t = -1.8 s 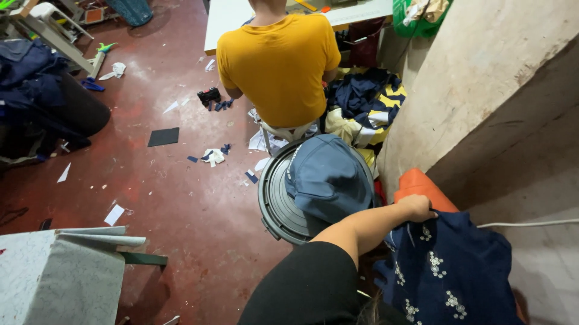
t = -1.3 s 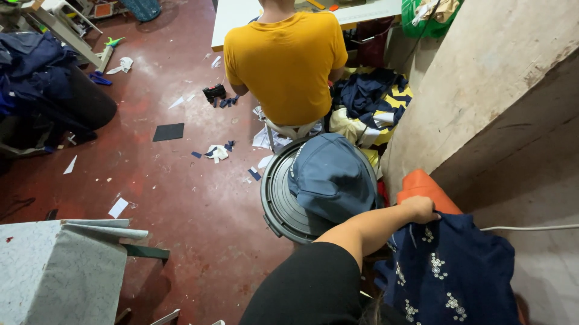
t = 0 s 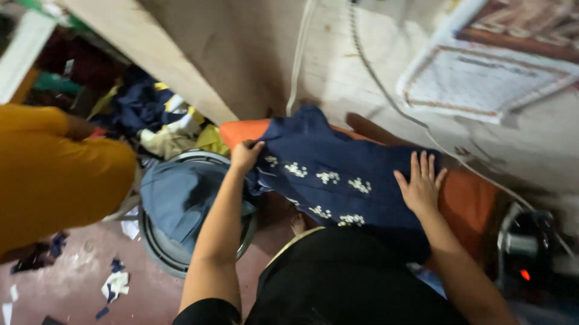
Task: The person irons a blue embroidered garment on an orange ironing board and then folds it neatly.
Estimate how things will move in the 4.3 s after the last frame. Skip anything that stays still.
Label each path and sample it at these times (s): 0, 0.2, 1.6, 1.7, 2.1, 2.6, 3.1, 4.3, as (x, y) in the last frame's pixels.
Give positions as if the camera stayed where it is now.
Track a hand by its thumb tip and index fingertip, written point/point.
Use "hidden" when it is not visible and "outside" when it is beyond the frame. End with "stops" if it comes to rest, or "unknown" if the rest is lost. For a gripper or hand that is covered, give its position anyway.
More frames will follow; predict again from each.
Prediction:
navy blue embroidered garment: (348, 179) (347, 181) (342, 194) (344, 194) (341, 187) (344, 191) (349, 189) (350, 178)
black and teal clothes iron: (527, 248) (527, 248) (337, 182) (309, 171) (321, 171) (268, 161) (254, 159) (257, 154)
left hand: (263, 142)/(259, 144) (266, 147)/(259, 149) (259, 148)/(255, 149) (258, 147)/(255, 149) (257, 147)/(254, 147) (254, 156)/(251, 159) (256, 156)/(255, 161) (258, 146)/(258, 153)
right hand: (396, 173)/(415, 152) (478, 196)/(490, 194) (328, 174)/(348, 168) (304, 165)/(323, 163) (316, 160)/(330, 158) (263, 149)/(282, 151) (250, 150)/(272, 151) (254, 139)/(278, 141)

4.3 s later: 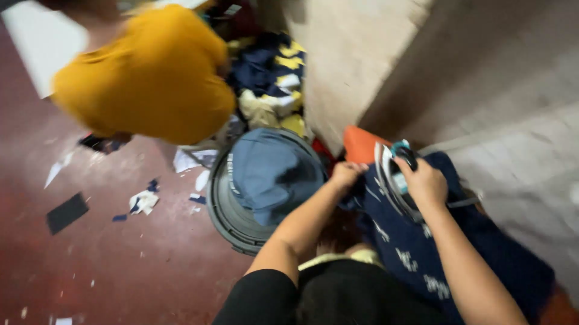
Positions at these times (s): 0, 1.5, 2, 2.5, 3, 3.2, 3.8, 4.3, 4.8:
navy blue embroidered garment: (443, 244) (425, 220) (422, 218) (422, 218) (425, 222) (423, 222) (412, 218) (415, 220) (417, 222)
black and teal clothes iron: (399, 179) (501, 248) (517, 240) (570, 303) outside outside outside outside outside
left hand: (367, 165)/(363, 171) (404, 168)/(397, 149) (398, 168)/(393, 148) (400, 169)/(394, 148) (392, 164)/(383, 152) (379, 154)/(376, 142) (369, 142)/(366, 135) (371, 139)/(364, 137) (372, 140)/(360, 136)
right hand: (397, 162)/(416, 176) (480, 237)/(494, 246) (496, 222)/(508, 238) (560, 280)/(566, 302) outside outside outside outside (486, 281)/(494, 286)

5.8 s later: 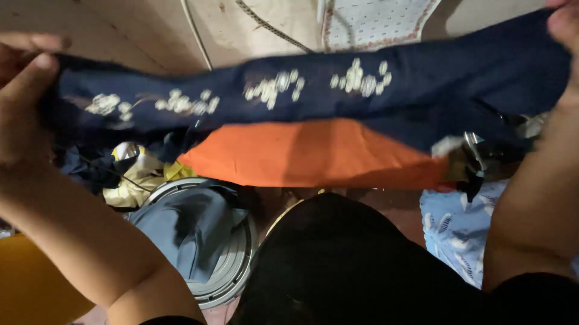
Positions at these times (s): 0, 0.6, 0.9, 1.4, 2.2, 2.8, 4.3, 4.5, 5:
navy blue embroidered garment: (308, 90) (291, 137) (291, 136) (290, 134) (288, 137) (288, 147) (314, 132) stops
left hand: (60, 62)/(58, 49) (192, 107)/(198, 103) (196, 108)/(198, 106) (196, 106)/(198, 106) (187, 120)/(186, 113) (156, 129)/(154, 118) (240, 174)/(230, 158) (274, 159)/(259, 136) (239, 144)/(232, 140)
right hand: (539, 22)/(542, 11) (389, 112)/(392, 103) (384, 157)/(393, 137) (385, 169)/(385, 157) (343, 92)/(363, 95) (397, 98)/(386, 68) (390, 147)/(395, 137) (357, 146)/(367, 122) (274, 134)/(278, 130)

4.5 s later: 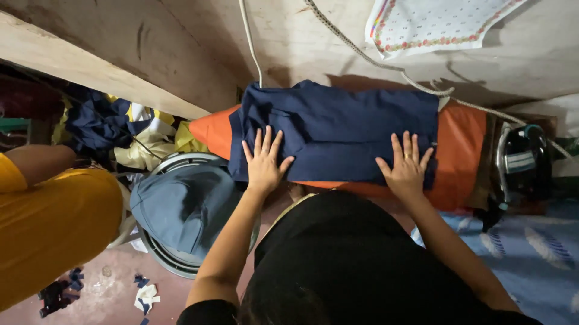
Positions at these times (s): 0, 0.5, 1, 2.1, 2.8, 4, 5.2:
navy blue embroidered garment: (337, 134) (339, 135) (335, 137) (333, 150) stops
left hand: (291, 159)/(280, 133) (257, 136)/(250, 129) (250, 143)/(251, 137) (250, 143)/(241, 130) (237, 147)/(241, 145) (245, 122)/(253, 118) (256, 136)/(247, 131)
right hand: (378, 160)/(394, 137) (295, 132)/(299, 128) (303, 149)/(302, 138) (424, 166)/(416, 153) (433, 154)/(425, 146) (297, 166)/(290, 159) (314, 173)/(323, 172)

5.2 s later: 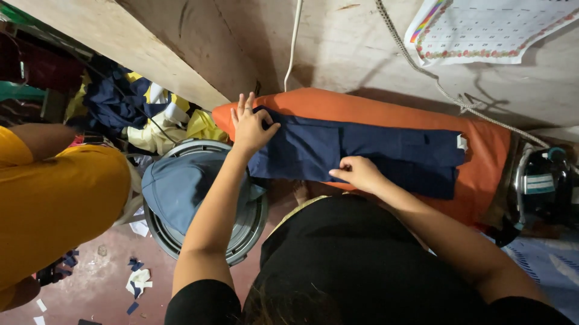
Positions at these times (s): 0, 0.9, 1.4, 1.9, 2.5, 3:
navy blue embroidered garment: (356, 153) (354, 154) (354, 154) (351, 154) (371, 146) (351, 136)
left hand: (279, 128)/(271, 122) (276, 125)/(259, 128) (272, 116)/(255, 115) (342, 155)/(338, 130) (359, 148)/(353, 122) (304, 117)/(322, 120)
right hand: (333, 171)/(341, 172) (413, 166)/(432, 134) (427, 170)/(434, 149) (425, 152)/(449, 133) (458, 153)/(480, 147) (371, 132)/(389, 107)

